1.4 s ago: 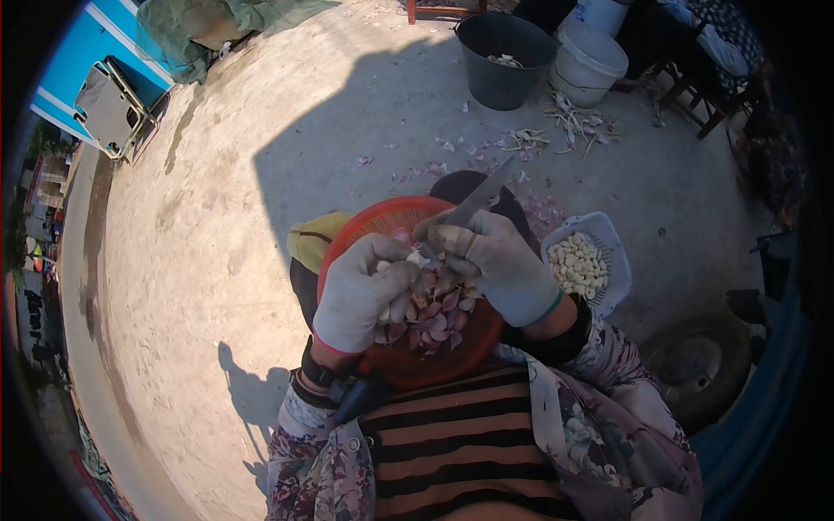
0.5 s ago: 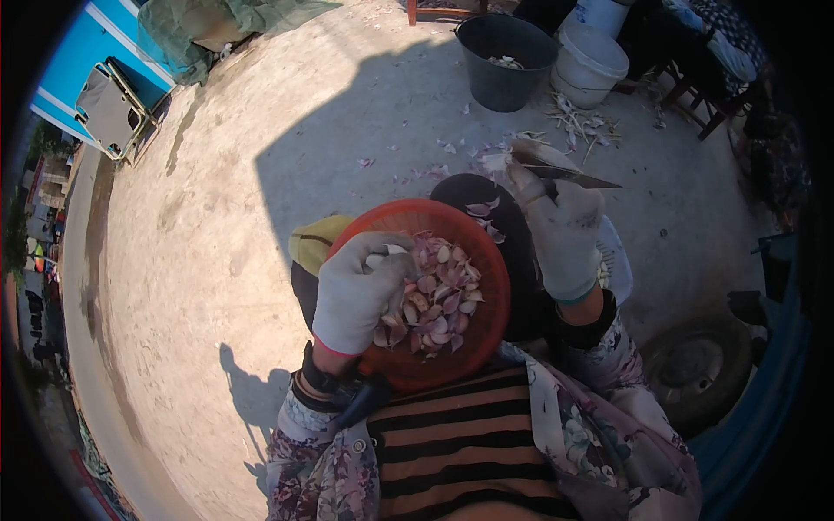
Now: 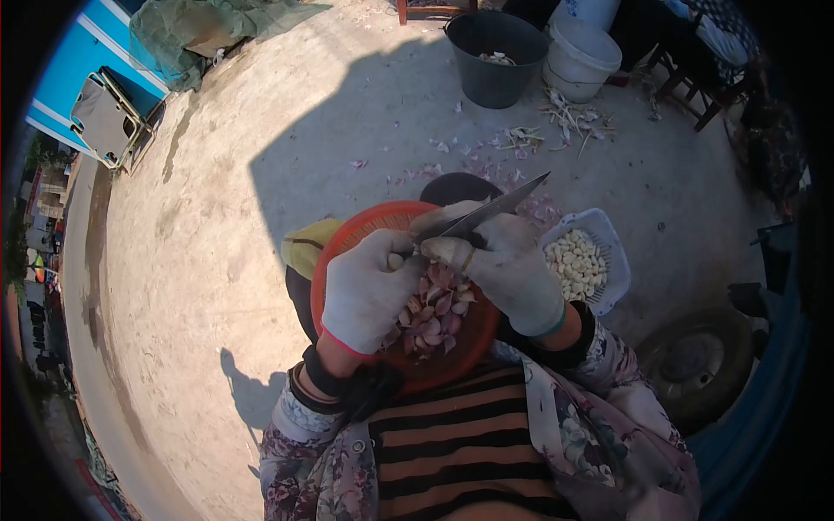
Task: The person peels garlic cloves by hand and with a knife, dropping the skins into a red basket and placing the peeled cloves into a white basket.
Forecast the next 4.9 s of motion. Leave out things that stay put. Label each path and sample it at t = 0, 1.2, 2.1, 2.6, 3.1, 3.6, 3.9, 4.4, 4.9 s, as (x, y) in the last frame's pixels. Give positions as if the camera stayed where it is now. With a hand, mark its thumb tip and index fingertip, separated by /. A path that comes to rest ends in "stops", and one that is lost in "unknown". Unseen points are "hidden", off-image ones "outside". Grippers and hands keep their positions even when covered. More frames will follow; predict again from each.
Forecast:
paring knife: (480, 216) (553, 168) (531, 195) (527, 209) (522, 212) (532, 203) (544, 178) (533, 180) (527, 196)
garlic clove: (396, 260) (332, 256) hidden hidden hidden hidden hidden hidden hidden
bunch of garlic skins: hidden hidden hidden hidden hidden (389, 250) (338, 179) hidden hidden
left hand: (418, 257)/(413, 249) (322, 259)/(343, 249) (363, 298)/(372, 288) (391, 264)/(400, 237) (402, 268)/(400, 257) (386, 261)/(390, 263) (346, 197)/(357, 182) (323, 205)/(323, 191) (438, 296)/(439, 267)
right hand: (435, 245)/(424, 232) (506, 190)/(497, 168) (477, 210)/(476, 185) (472, 223)/(477, 201) (475, 228)/(475, 205) (486, 217)/(476, 204) (508, 196)/(491, 183) (492, 210)/(489, 186) (481, 212)/(479, 198)

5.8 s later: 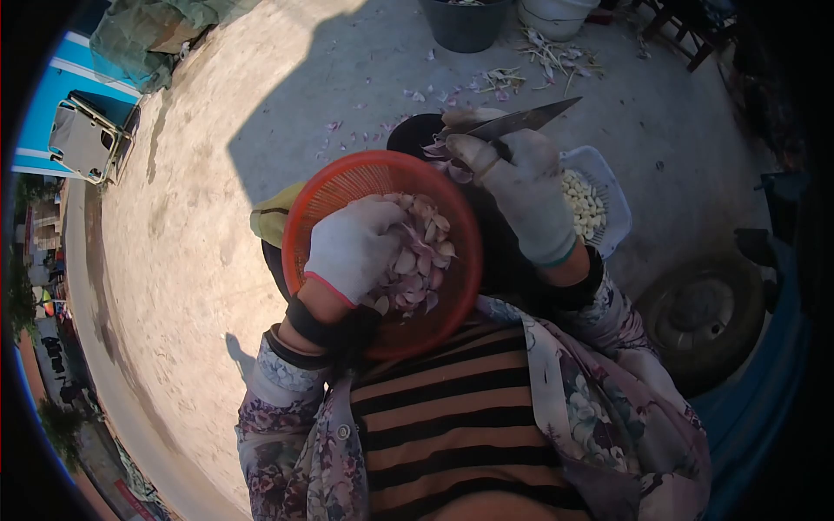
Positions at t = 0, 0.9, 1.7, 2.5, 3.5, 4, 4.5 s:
paring knife: (508, 125) (501, 128) (512, 129) (427, 172) (384, 215) (415, 180) (407, 197)
garlic clove: hidden hidden hidden (373, 206) (368, 225) (378, 199) (375, 214)
left hand: (392, 232)/(398, 227) (394, 211)/(397, 195) (398, 213)/(402, 202) (371, 221)/(374, 224) (366, 240)/(364, 236) (265, 138)/(264, 126) (271, 166)/(274, 171)
right hand: (458, 154)/(451, 131) (447, 161)/(447, 147) (459, 171)/(452, 149) (383, 215)/(393, 197) (368, 235)/(368, 217) (379, 209)/(380, 201) (379, 221)/(382, 211)

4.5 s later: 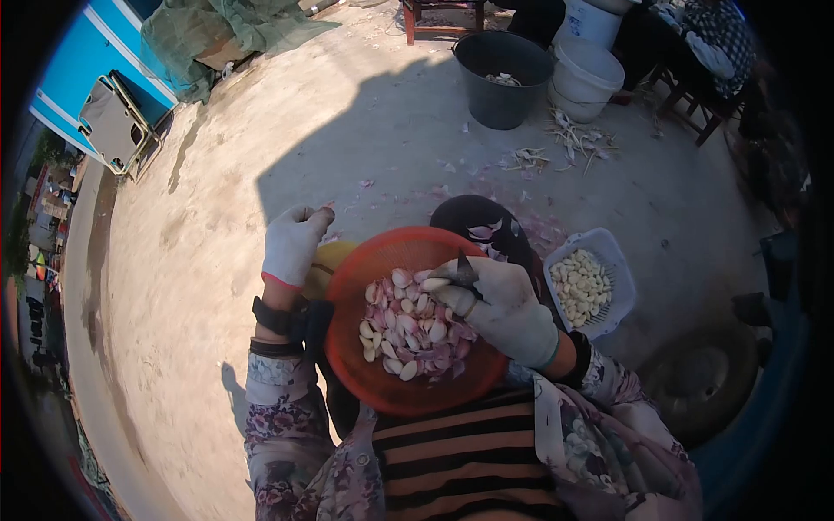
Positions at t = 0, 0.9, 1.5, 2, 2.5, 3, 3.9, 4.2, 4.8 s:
paring knife: (464, 274) (459, 336) (470, 323) (473, 321) (470, 325) (481, 332) (467, 305) (459, 287) (445, 289)
red plastic basket: (417, 320) (425, 338) (427, 333) (427, 332) (425, 338) (428, 345) (424, 334) (420, 327) (415, 324)
yellow cloth: (328, 264) (306, 299) (309, 319) (306, 326) (287, 323) (282, 346) (290, 325) (298, 324) (298, 324)
garlic clove: (434, 284) (439, 343) (447, 331) (450, 330) (454, 334) (466, 340) (445, 315) (423, 299) (408, 309)
left hand: (321, 216)/(322, 222) (305, 330)/(311, 318) (303, 349)/(292, 343) (291, 360)/(273, 344) (353, 392)/(323, 361) (394, 399)/(383, 357) (346, 307)/(335, 268) (340, 306)/(333, 271) (403, 324)/(406, 293)
right hand: (438, 291)/(438, 282) (441, 356)/(452, 335) (449, 342)/(456, 325) (454, 342)/(456, 326) (458, 343)/(464, 322) (472, 351)/(472, 327) (449, 326)/(452, 309) (434, 302)/(420, 297) (420, 310)/(400, 307)

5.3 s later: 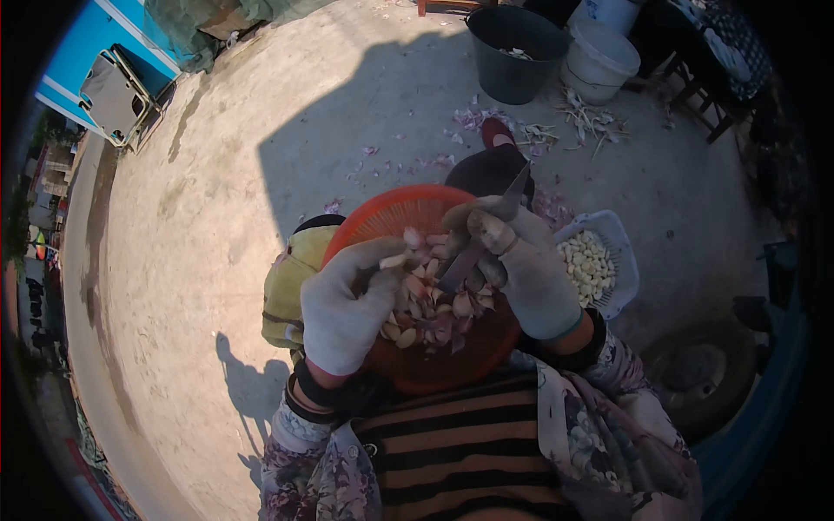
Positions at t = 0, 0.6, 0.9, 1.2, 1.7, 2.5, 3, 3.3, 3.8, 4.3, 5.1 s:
paring knife: (489, 224) (494, 229) (483, 229) (477, 234) (475, 239) (475, 232) (483, 234) (483, 237) (482, 238) (476, 251) (476, 230)
garlic clove: (392, 262) (391, 256) (404, 263) (398, 266) (402, 270) (408, 278) (399, 273) (398, 266) (395, 268) (392, 267) (405, 275)
left hand: (395, 270)/(398, 247) (393, 264)/(398, 243) (403, 270)/(405, 244) (405, 267)/(399, 250) (402, 276)/(396, 257) (410, 279)/(403, 271) (382, 267)/(399, 262) (382, 262)/(393, 261) (385, 262)/(392, 264) (378, 261)/(392, 269) (383, 267)/(400, 275)
right hand: (480, 221)/(453, 225) (457, 250)/(428, 234) (465, 240)/(432, 236) (446, 255)/(425, 243) (440, 269)/(422, 251) (443, 255)/(430, 247) (444, 254)/(433, 238) (444, 263)/(431, 245) (440, 267)/(426, 245) (432, 276)/(419, 258) (453, 246)/(435, 245)

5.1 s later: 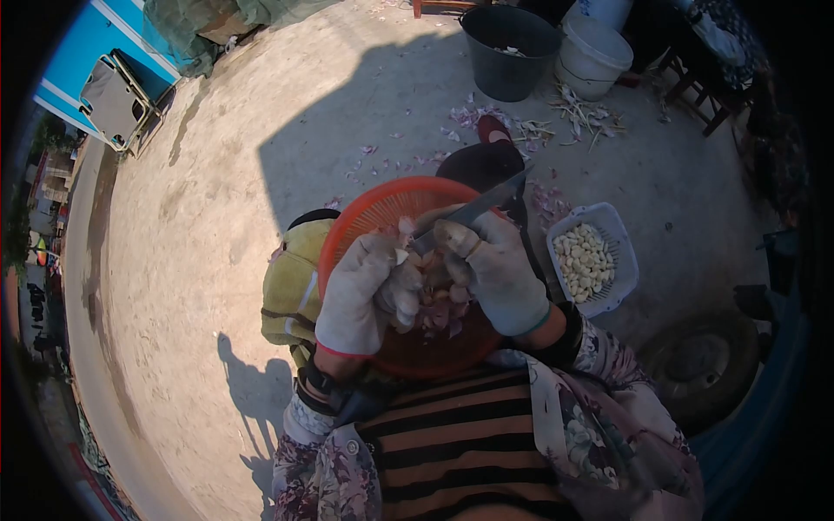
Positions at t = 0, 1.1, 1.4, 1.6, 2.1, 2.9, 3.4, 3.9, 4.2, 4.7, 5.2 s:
paring knife: (469, 212) (477, 209) (493, 199) (493, 206) (471, 221) (476, 215) (479, 226) (483, 223) (468, 242) (491, 217) (589, 173)
garlic clove: (400, 257) (408, 259) (406, 263) (393, 256) (395, 249) (413, 261) (416, 259) (408, 261) (409, 264) (422, 275) hidden
left hand: (378, 248)/(395, 257) (391, 256)/(410, 249) (411, 262)/(409, 254) (398, 257)/(395, 243) (378, 250)/(386, 247) (392, 261)/(417, 260) (402, 245)/(441, 259) (393, 248)/(429, 256) (395, 247)/(424, 248) (410, 268)/(435, 271) (387, 267)/(379, 252)
right hand: (447, 228)/(429, 228) (448, 229)/(432, 224) (465, 214)/(448, 210) (460, 224)/(446, 217) (441, 245)/(423, 237) (447, 239)/(433, 231) (442, 258)/(430, 238) (446, 251)/(432, 233) (434, 270)/(422, 244) (453, 240)/(440, 227) (550, 180)/(554, 172)

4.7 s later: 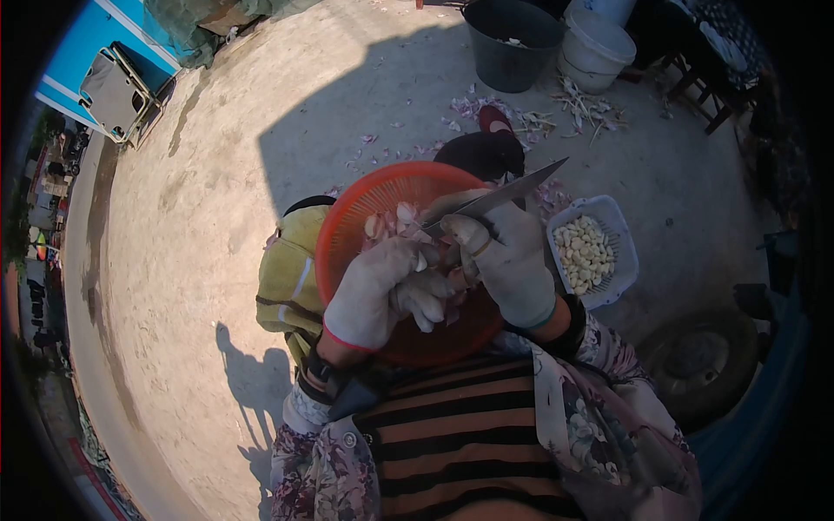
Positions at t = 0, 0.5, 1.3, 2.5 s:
paring knife: (490, 201) (590, 160) (557, 201) (456, 199)
left hand: (408, 251)/(433, 255) (385, 252)/(377, 237) (419, 213)/(409, 207) (392, 260)/(395, 239)
right hand: (451, 224)/(438, 211) (550, 165)/(554, 158) (501, 205)/(503, 175) (443, 207)/(424, 228)

